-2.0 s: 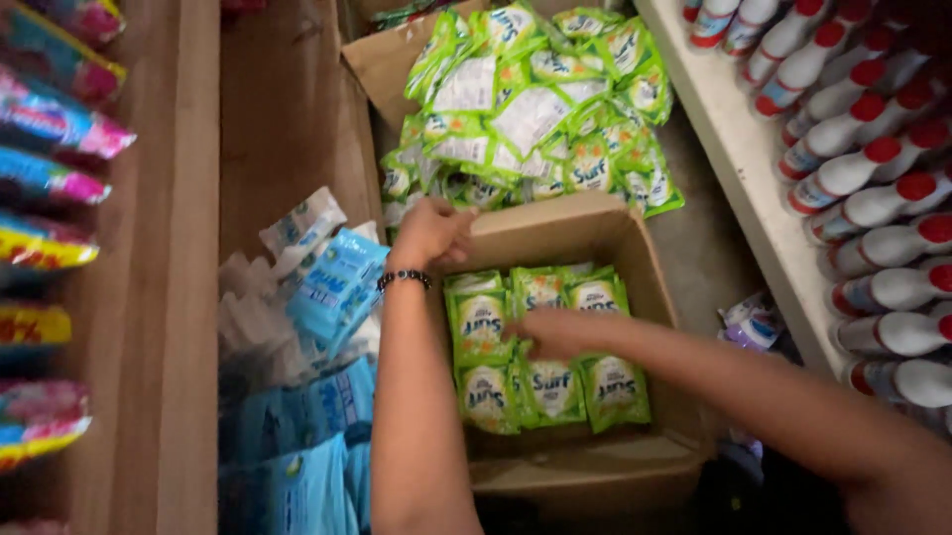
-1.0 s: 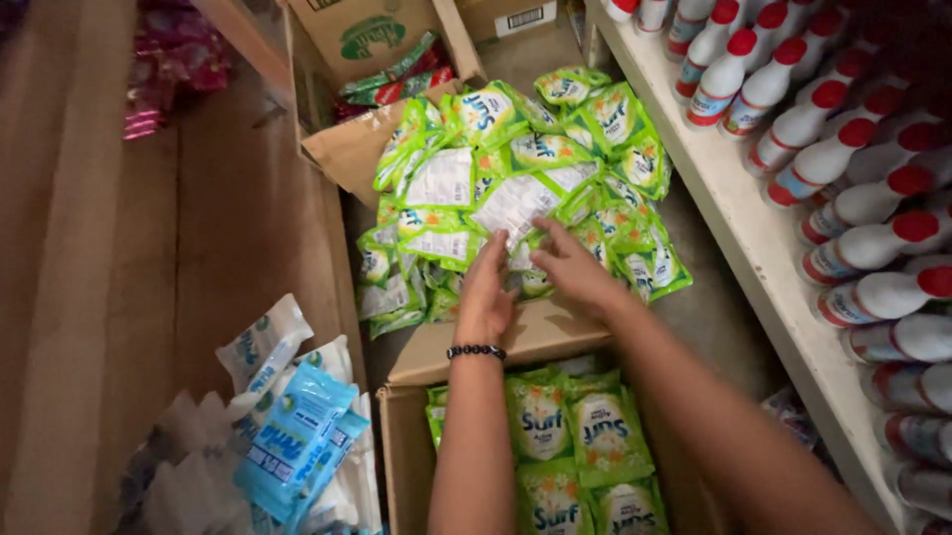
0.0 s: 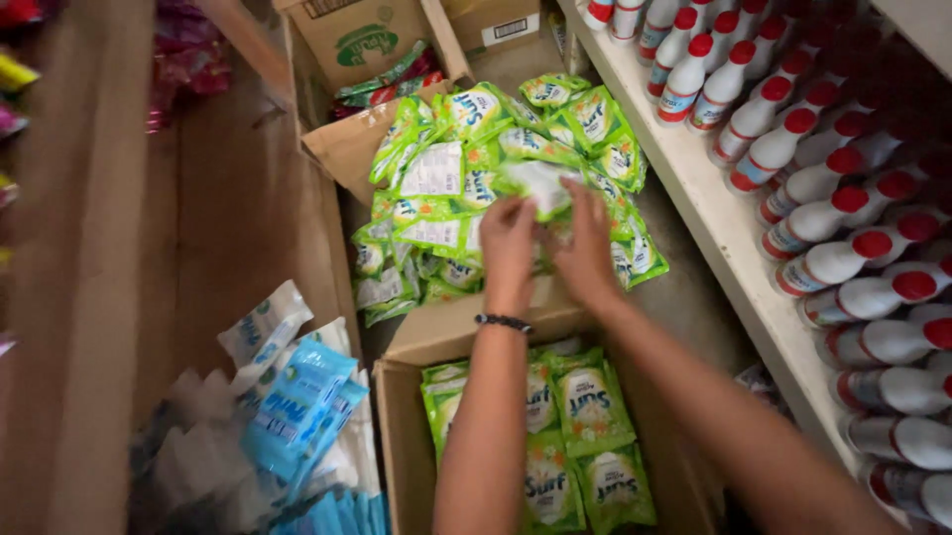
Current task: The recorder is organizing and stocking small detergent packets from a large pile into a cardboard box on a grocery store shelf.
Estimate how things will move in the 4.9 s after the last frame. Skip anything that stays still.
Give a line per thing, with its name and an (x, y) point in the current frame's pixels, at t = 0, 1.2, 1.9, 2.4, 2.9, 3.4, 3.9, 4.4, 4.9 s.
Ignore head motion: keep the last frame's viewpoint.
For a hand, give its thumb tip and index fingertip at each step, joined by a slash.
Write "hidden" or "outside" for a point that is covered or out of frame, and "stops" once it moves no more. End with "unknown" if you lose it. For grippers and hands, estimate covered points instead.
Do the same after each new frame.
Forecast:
green Surf detergent sachet strip: (538, 189) (690, 94) (686, 275) (535, 247) (636, 351) (673, 370) (643, 337) (583, 258) (384, 229)
left hand: (533, 201)/(530, 198) (566, 334)/(484, 167) (609, 360)/(819, 275) (451, 250)/(463, 161) (518, 383)/(678, 255) (511, 324)/(601, 264) (663, 388)/(658, 252) (579, 249)/(566, 203) (201, 155)/(161, 100)
right hand: (545, 228)/(565, 179) (893, 27)/(830, 133) (810, 65)/(738, 106) (593, 258)/(567, 244) (691, 259)/(659, 239) (755, 224)/(761, 200) (741, 169)/(745, 133) (682, 143)/(686, 99) (585, 351)/(560, 317)

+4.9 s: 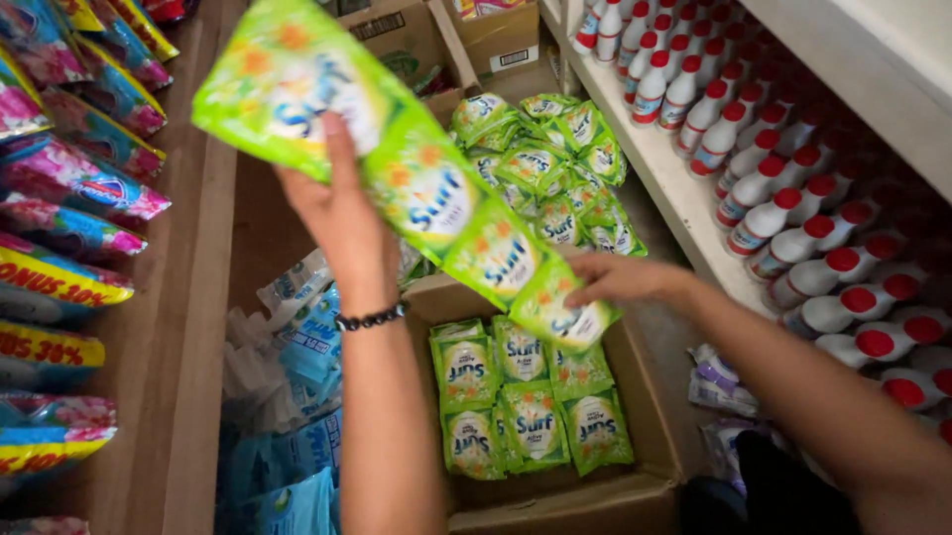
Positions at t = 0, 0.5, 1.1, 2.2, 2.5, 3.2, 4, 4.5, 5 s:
green Surf detergent sachet strip: (424, 193) (506, 170) (552, 233) (579, 378) (587, 388) (579, 386) stops
green Surf detergent sachet strip: hidden hidden (518, 180) (518, 180) (518, 180) (518, 180) (514, 170) (508, 172) (512, 152)
left hand: (338, 120)/(310, 97) (481, 187)/(473, 146) (465, 221)/(485, 192) (567, 346)/(562, 317) (571, 363)/(564, 323) (501, 242)/(501, 241) (524, 242)/(504, 234) (490, 216)/(483, 213) (449, 142)/(468, 161)
right hand: (571, 308)/(551, 288) (608, 126)/(552, 118) (568, 173)/(578, 183) (628, 467)/(612, 472) (598, 442)/(591, 429) (565, 250)/(559, 238) (527, 243)/(522, 221) (556, 195)/(544, 181) (572, 162)/(545, 139)

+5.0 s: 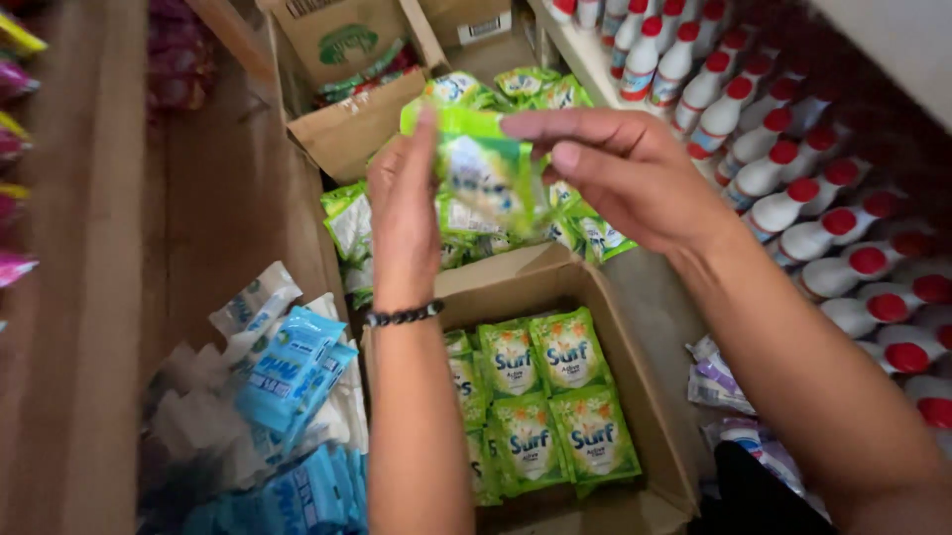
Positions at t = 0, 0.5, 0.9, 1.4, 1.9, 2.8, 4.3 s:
green Surf detergent sachet strip: (483, 171) (499, 228) (518, 192) (472, 117) (316, 160) (416, 184) (501, 391)
left hand: (408, 125)/(434, 148) (439, 139)/(460, 132) (464, 228)/(440, 185) (518, 178)/(474, 129) (192, 121)/(242, 47) (378, 176)/(402, 136) (485, 337)/(472, 334)
right hand: (566, 149)/(529, 119) (517, 205)/(507, 156) (566, 136)/(546, 117) (518, 202)/(522, 49) (488, 285)/(470, 263) (583, 181)/(507, 122) (571, 481)/(547, 469)

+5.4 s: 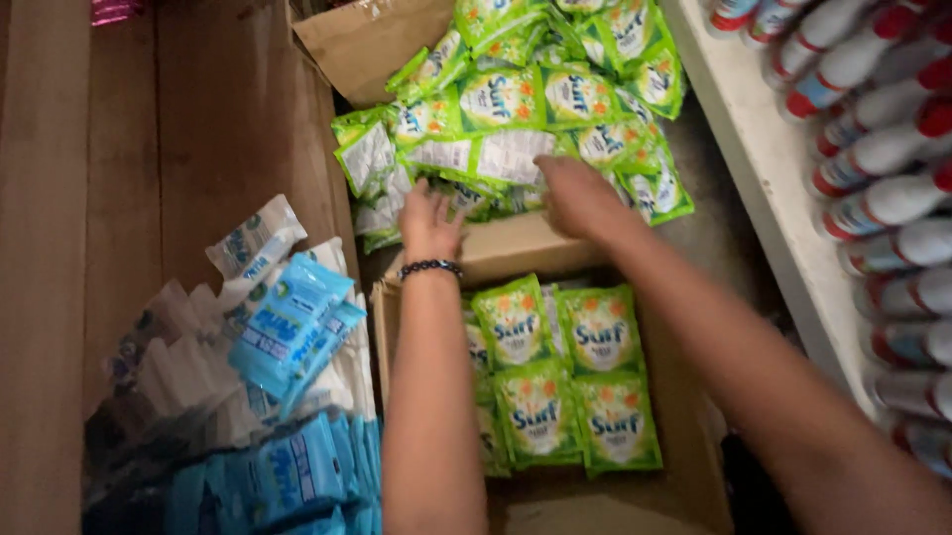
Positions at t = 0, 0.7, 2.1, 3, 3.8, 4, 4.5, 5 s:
green Surf detergent sachet strip: (480, 156) (500, 134) hidden hidden hidden hidden hidden hidden
left hand: (424, 180)/(428, 180) (416, 151)/(401, 157) (686, 312)/(792, 62) (580, 190)/(603, 74) outside outside (457, 150)/(424, 48) (385, 241)/(509, 152)
right hand: (557, 197)/(541, 162) (524, 212)/(528, 159) (865, 92)/(708, 76) (639, 111)/(596, 78) (579, 262)/(558, 257) (638, 188)/(608, 158) (718, 124)/outside (674, 290)/(614, 184)

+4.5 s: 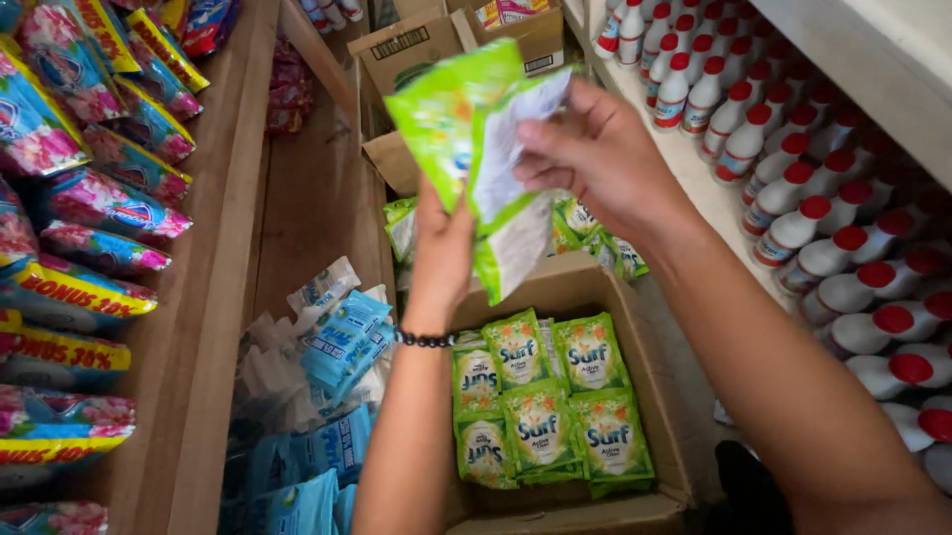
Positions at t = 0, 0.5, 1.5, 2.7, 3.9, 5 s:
green Surf detergent sachet strip: (483, 163) (472, 241) (455, 406) (510, 412) stops
green Surf detergent sachet strip: hidden hidden (541, 245) (559, 251) (563, 160) (516, 224)
left hand: (465, 180)/(452, 145) (434, 219)/(491, 186) (470, 361)/(466, 330) (506, 229)/(505, 230) (564, 197)/(549, 153) (404, 163)/(351, 119)
right hand: (528, 143)/(523, 113) (533, 199)/(516, 173) (517, 495)/(491, 462) (572, 249)/(572, 230) (562, 178)/(560, 169) (611, 351)/(561, 298)

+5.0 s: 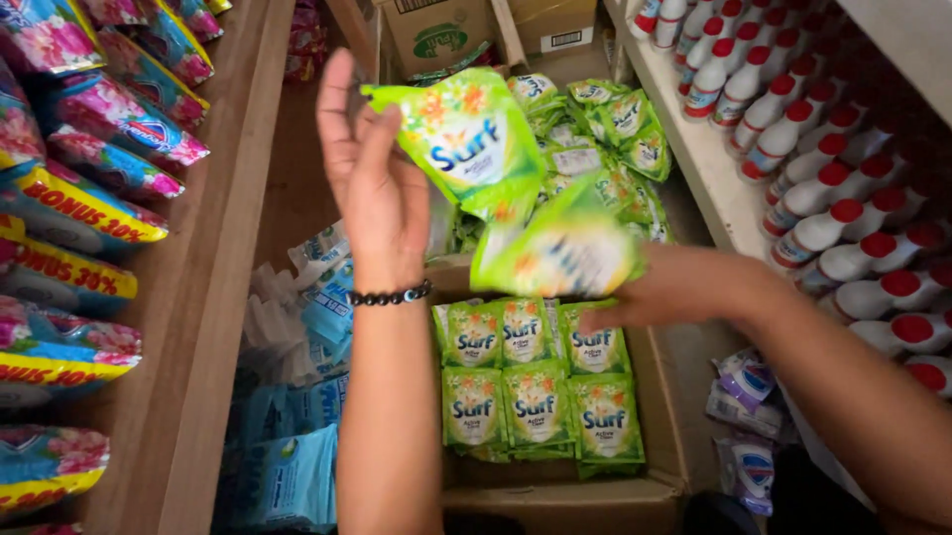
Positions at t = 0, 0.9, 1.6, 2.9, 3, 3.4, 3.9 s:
green Surf detergent sachet strip: (506, 193) (609, 213) (533, 202) (567, 156) (567, 156) (570, 154) (502, 166)
left hand: (399, 116)/(350, 63) (508, 162)/(495, 105) (483, 141)/(484, 101) (578, 146)/(574, 126) (572, 145)/(571, 122) (576, 135)/(585, 119) (443, 102)/(465, 80)
right hand: (584, 332)/(542, 276) (626, 116)/(593, 110) (548, 182)/(523, 164) (609, 102)/(596, 95) (602, 109)/(591, 103) (603, 117)/(605, 78) (549, 327)/(522, 305)

